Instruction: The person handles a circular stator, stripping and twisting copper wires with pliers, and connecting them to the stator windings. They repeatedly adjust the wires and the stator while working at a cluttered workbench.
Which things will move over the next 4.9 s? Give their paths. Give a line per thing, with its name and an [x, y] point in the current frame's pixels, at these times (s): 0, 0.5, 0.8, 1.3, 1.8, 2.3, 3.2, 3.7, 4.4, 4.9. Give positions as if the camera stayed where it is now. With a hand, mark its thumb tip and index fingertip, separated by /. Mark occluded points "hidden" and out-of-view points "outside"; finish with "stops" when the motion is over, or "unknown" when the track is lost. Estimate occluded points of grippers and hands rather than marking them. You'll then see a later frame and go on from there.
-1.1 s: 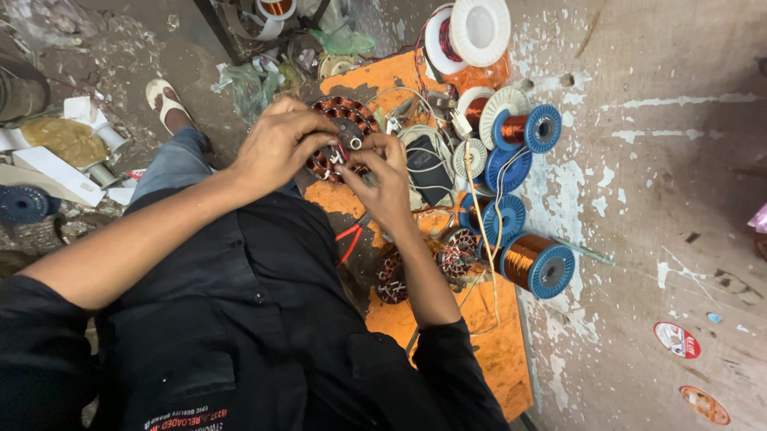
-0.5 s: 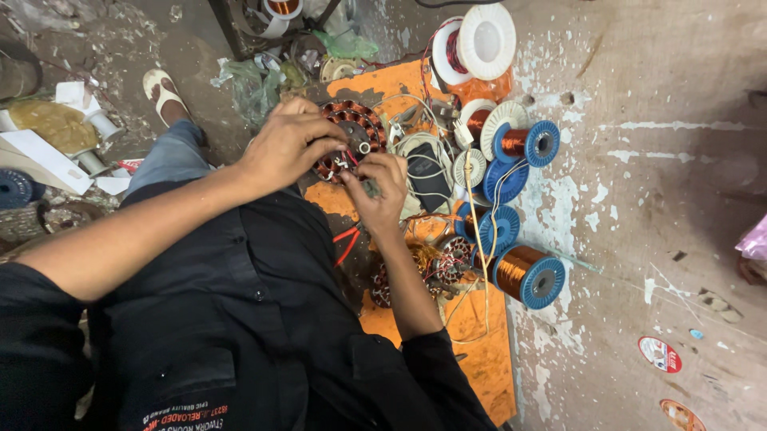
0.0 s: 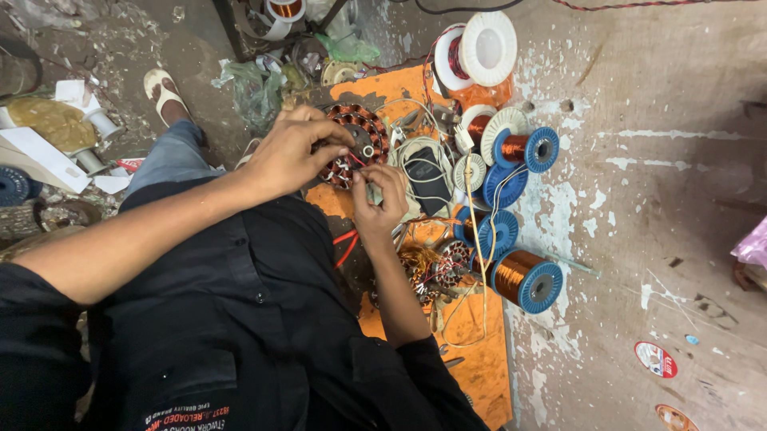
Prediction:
left hand: [343, 154]/[346, 143] [344, 162]/[345, 149] [342, 175]/[345, 153] [345, 161]/[344, 148] [346, 157]/[346, 144] [344, 170]/[352, 146] [368, 160]/[382, 150] [368, 160]/[378, 149] [370, 158]/[387, 146] [375, 155]/[392, 144]
right hand: [357, 172]/[367, 175] [361, 182]/[368, 182] [357, 179]/[363, 178] [355, 181]/[370, 171] [351, 171]/[367, 157] [355, 175]/[374, 157] [361, 176]/[370, 171] [355, 174]/[360, 165] [354, 178]/[357, 169] [348, 181]/[350, 171]

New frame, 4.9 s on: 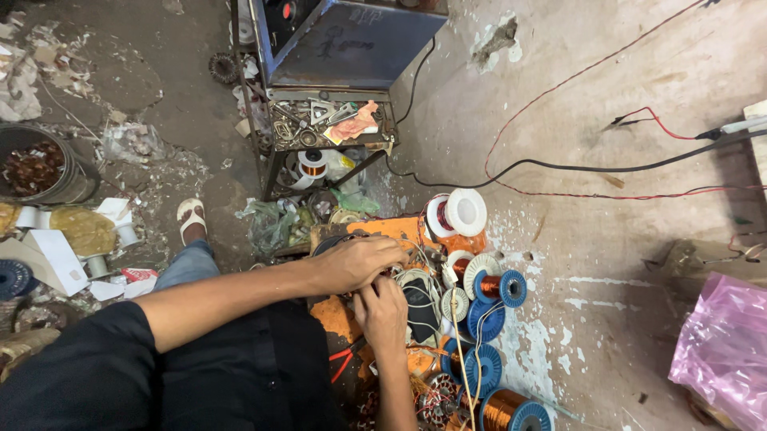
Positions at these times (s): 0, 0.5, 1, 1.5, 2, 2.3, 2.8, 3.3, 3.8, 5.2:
left hand: [388, 269]/[401, 262] [388, 268]/[403, 257] [390, 268]/[404, 257] [391, 264]/[406, 255] [392, 268]/[407, 257] [398, 269]/[409, 260] [385, 276]/[389, 268] [380, 278]/[386, 270] [385, 272]/[392, 264] [375, 277]/[388, 267]

